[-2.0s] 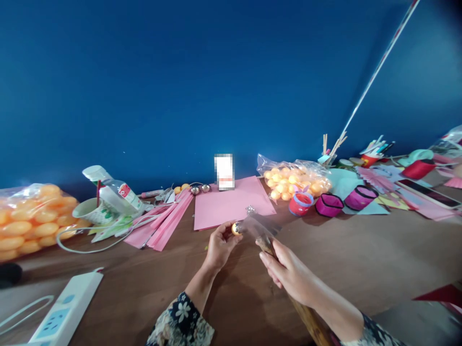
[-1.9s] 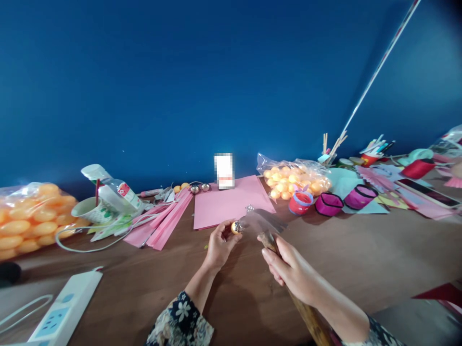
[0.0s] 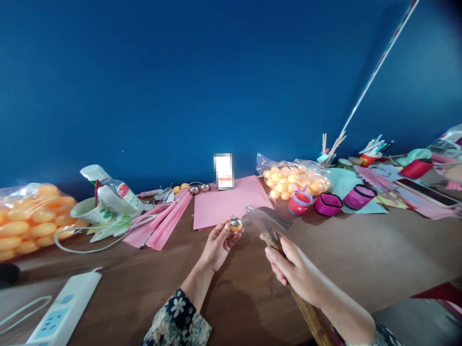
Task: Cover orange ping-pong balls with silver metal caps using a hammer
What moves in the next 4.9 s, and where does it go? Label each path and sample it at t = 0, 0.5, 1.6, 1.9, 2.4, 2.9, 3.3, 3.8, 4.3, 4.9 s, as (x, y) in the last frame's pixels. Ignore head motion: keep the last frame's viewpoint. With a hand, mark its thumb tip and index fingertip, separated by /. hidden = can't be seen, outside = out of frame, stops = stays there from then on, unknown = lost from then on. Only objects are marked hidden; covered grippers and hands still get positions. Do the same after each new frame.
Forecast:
claw hammer with wooden handle: (289, 268) (288, 270) (290, 269) (289, 271) (289, 268) (289, 270) (290, 271) (289, 270) (288, 273) (312, 272)
left hand: (231, 225)/(233, 217) (234, 230)/(233, 219) (234, 230)/(237, 224) (230, 227)/(239, 224) (230, 228)/(235, 216) (233, 231)/(234, 220) (236, 233)/(234, 223) (234, 230)/(233, 227) (230, 225)/(234, 222) (232, 228)/(233, 222)
right hand: (269, 247)/(264, 247) (266, 249)/(260, 249) (267, 250)/(263, 248) (267, 251)/(263, 251) (268, 250)/(264, 250) (267, 251)/(263, 252) (266, 250)/(262, 252) (268, 252)/(262, 251) (267, 252)/(261, 251) (288, 254)/(287, 264)

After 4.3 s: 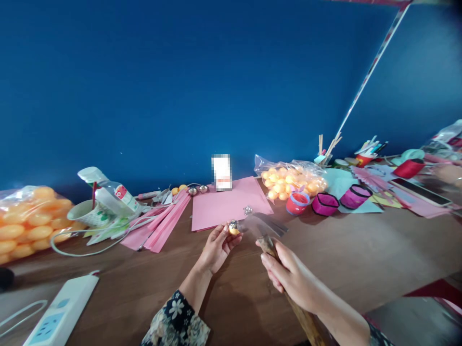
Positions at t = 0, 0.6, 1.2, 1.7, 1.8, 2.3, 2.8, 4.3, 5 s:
claw hammer with wooden handle: (285, 274) (309, 273) (319, 277) (348, 270) (353, 266) (383, 263) (368, 249) (333, 240) (333, 240)
right hand: (265, 254)/(259, 252) (286, 255)/(285, 265) (308, 272)/(298, 261) (324, 262)/(319, 254) (327, 259)/(323, 251) (334, 248)/(330, 240) (333, 243)/(326, 235) (243, 238)/(242, 218) (236, 228)/(233, 221)

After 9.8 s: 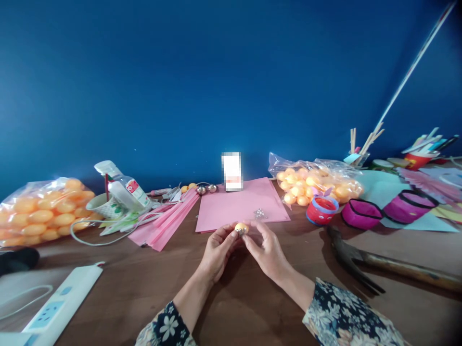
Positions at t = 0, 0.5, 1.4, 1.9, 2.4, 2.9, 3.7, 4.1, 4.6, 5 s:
left hand: (235, 232)/(237, 224) (234, 231)/(236, 226) (235, 232)/(238, 225) (236, 233)/(235, 217) (238, 236)/(238, 226) (239, 237)/(236, 227) (234, 230)/(235, 223) (241, 237)/(237, 223) (243, 239)/(237, 225) (242, 241)/(239, 227)

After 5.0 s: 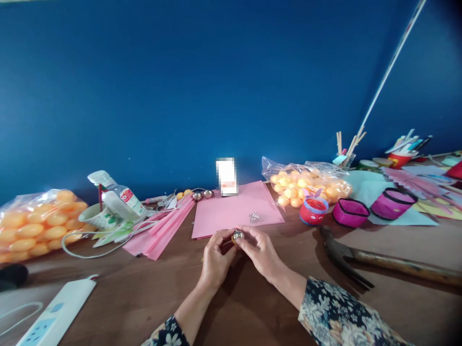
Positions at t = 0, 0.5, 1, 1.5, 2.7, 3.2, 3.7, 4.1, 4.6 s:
orange ping-pong ball with silver caps: (238, 236) (239, 237) (239, 238) (239, 238) (234, 243) (225, 233) (231, 235) stops
left hand: (238, 245)/(235, 232) (238, 246)/(238, 235) (235, 246)/(238, 234) (233, 248)/(244, 232) (233, 251)/(237, 236) (231, 237)/(225, 228) (235, 241)/(230, 230) stops
right hand: (238, 238)/(235, 228) (238, 238)/(235, 228) (238, 239)/(235, 229) (240, 241)/(237, 232) (239, 245)/(236, 236) (243, 247)/(235, 235) (242, 248)/(237, 242) (242, 248)/(236, 244) (244, 245)/(235, 233)

